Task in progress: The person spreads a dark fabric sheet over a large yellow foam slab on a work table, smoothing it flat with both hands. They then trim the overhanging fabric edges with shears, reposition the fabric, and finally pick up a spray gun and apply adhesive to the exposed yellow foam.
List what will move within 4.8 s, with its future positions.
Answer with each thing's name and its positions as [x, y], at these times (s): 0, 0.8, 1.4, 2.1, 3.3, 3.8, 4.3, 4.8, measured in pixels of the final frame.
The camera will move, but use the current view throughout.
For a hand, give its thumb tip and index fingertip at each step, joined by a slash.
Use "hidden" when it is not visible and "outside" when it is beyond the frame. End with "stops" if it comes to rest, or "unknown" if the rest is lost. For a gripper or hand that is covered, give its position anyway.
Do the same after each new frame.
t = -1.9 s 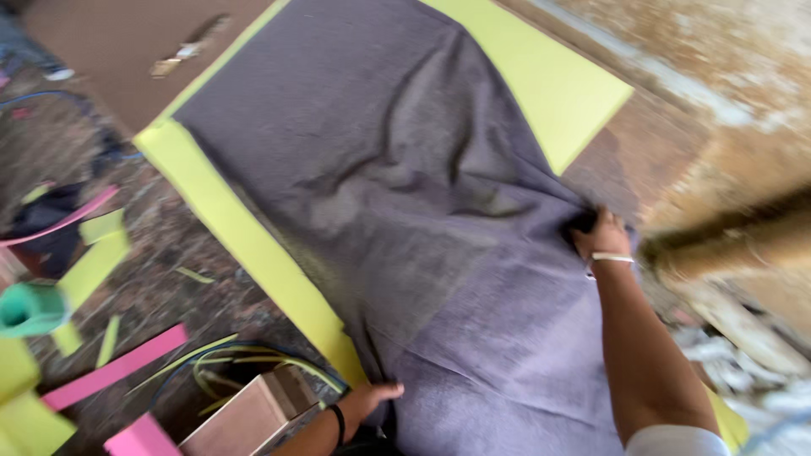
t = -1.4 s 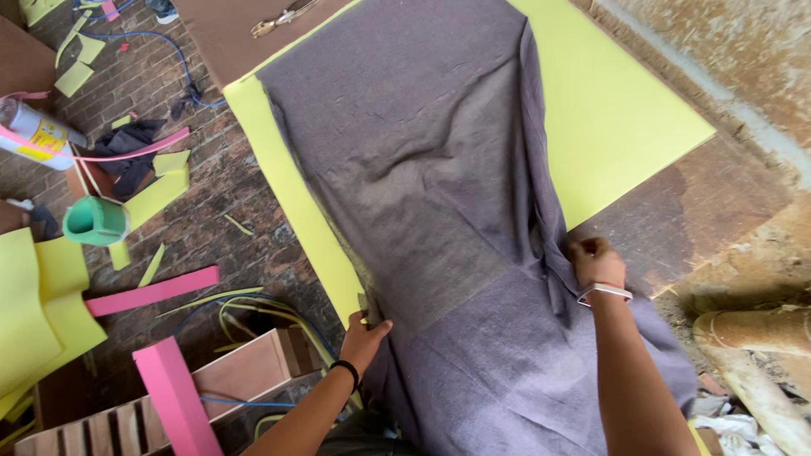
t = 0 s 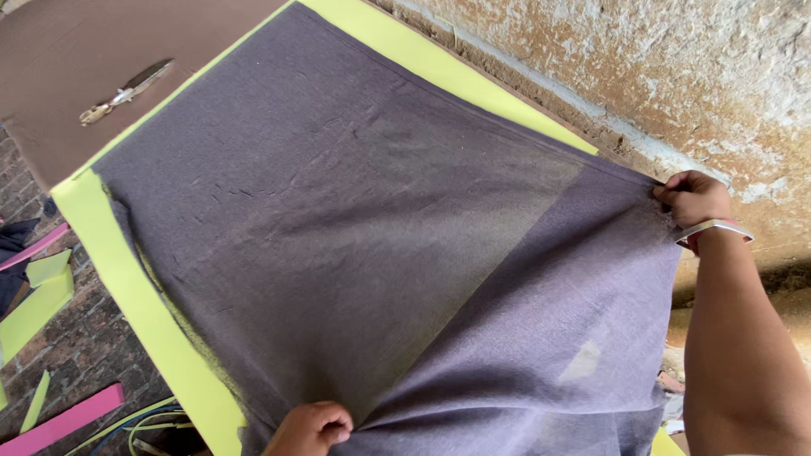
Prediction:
dark purple-grey fabric sheet: [380, 234] [363, 245] [349, 293] [354, 297] [346, 212] [333, 225] stops
brass-handled shears: [124, 94] [124, 94] [124, 94] [124, 94] [124, 94] [124, 94] [124, 94] [177, 144]
left hand: [350, 432]/[348, 428] [368, 417]/[373, 408] outside/[287, 453] outside [106, 372]/[124, 364] [123, 312]/[138, 307] [152, 177]/[145, 159] [201, 170]/[214, 165]
right hand: [655, 188]/[661, 190] [478, 308]/[499, 278] outside outside [222, 328]/[245, 295] [219, 282]/[228, 278] [228, 282]/[234, 284] [173, 272]/[184, 272]

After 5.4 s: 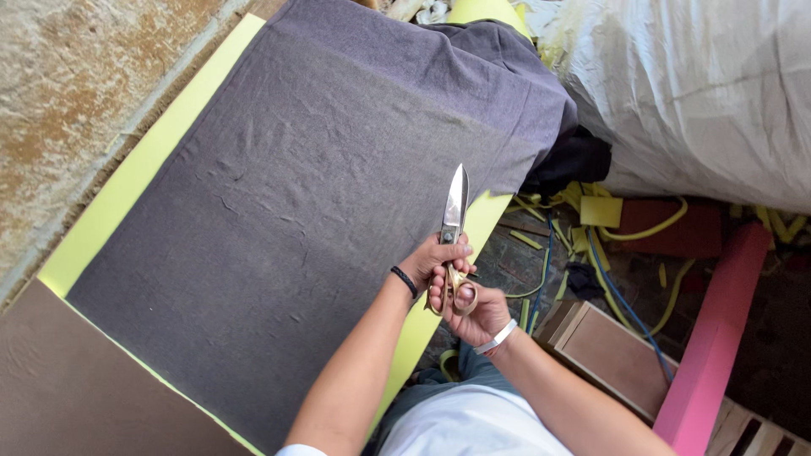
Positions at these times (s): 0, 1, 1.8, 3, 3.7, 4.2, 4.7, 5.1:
dark purple-grey fabric sheet: [310, 203] [310, 203] [325, 185] [318, 181] [309, 188] [302, 193] [295, 193] [293, 191]
brass-handled shears: [451, 237] [477, 268] [472, 227] [552, 166] [495, 137] [464, 122] [423, 104] [393, 85]
left hand: [471, 250]/[460, 254] [462, 250]/[455, 243] [455, 238]/[457, 235] [449, 214]/[450, 212] unknown
right hand: [463, 285]/[440, 273] [458, 296]/[454, 311] [454, 244]/[451, 266] [555, 195]/[577, 201] [502, 166]/[518, 166] [475, 152]/[492, 155] [436, 135]/[455, 136] [404, 119]/[426, 120]

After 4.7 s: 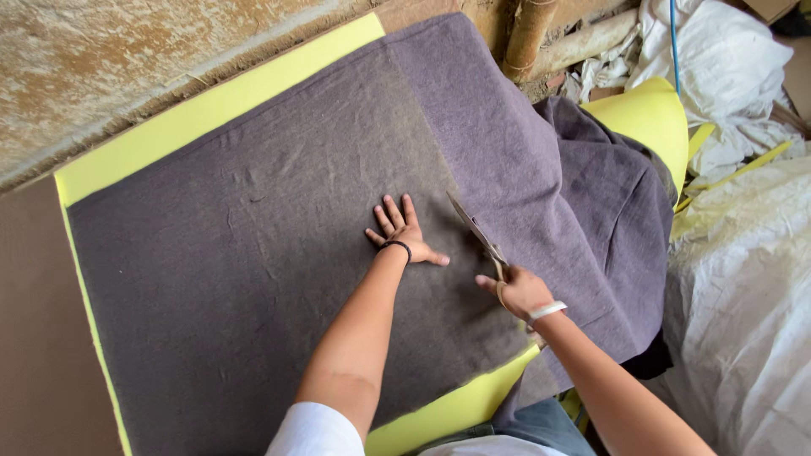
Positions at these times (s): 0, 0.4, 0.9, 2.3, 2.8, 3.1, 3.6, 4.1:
dark purple-grey fabric sheet: [304, 247] [305, 243] [297, 244] [275, 242] [283, 259] [284, 262] [287, 264] [227, 279]
brass-handled shears: [488, 248] [470, 206] [453, 172] [400, 63] [471, 148] [511, 207] [508, 196] [456, 268]
left hand: [447, 263]/[403, 194] [446, 267]/[401, 196] [445, 267]/[401, 197] [447, 266]/[403, 199] [447, 261]/[402, 193] [441, 250]/[404, 200] [485, 310]/[485, 307] [139, 410]/[135, 403]
right hand: [482, 279]/[508, 283] [462, 241]/[489, 246] [443, 201]/[466, 207] [396, 99]/[419, 106] [470, 183]/[486, 197] [509, 243]/[523, 254] [509, 223]/[522, 236] [460, 290]/[476, 303]

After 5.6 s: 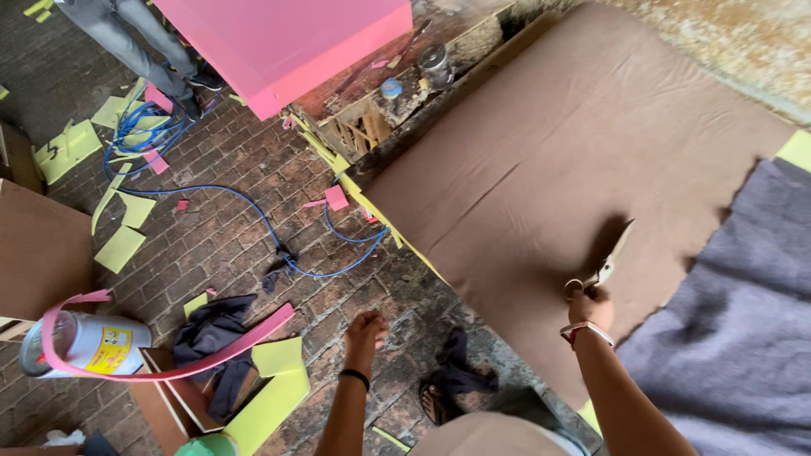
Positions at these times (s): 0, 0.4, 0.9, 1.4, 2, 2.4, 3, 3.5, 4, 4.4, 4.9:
brass-handled shears: [603, 269] [591, 285] stops
metal spray gun: [435, 70] [435, 70] [436, 82] [453, 71] [450, 34] [376, 30] [367, 131] outside outside outside outside
blue air hose: [279, 247] [279, 247] [279, 247] [279, 247] [279, 247] [279, 247] [279, 247] [466, 444] outside outside outside
left hand: [379, 313]/[381, 309] [373, 239]/[378, 236] [337, 198]/[342, 199] [344, 185]/[349, 186] [356, 188]/[361, 188] [371, 153]/[360, 140] [368, 219]/[376, 213] outside/[483, 452] outside outside outside
right hand: [576, 282]/[582, 279] [471, 197]/[479, 186] [427, 106]/[454, 85] [439, 93]/[471, 83] [436, 50]/[471, 34] [376, 51]/[397, 36] [352, 211]/[387, 183] outside outside outside outside

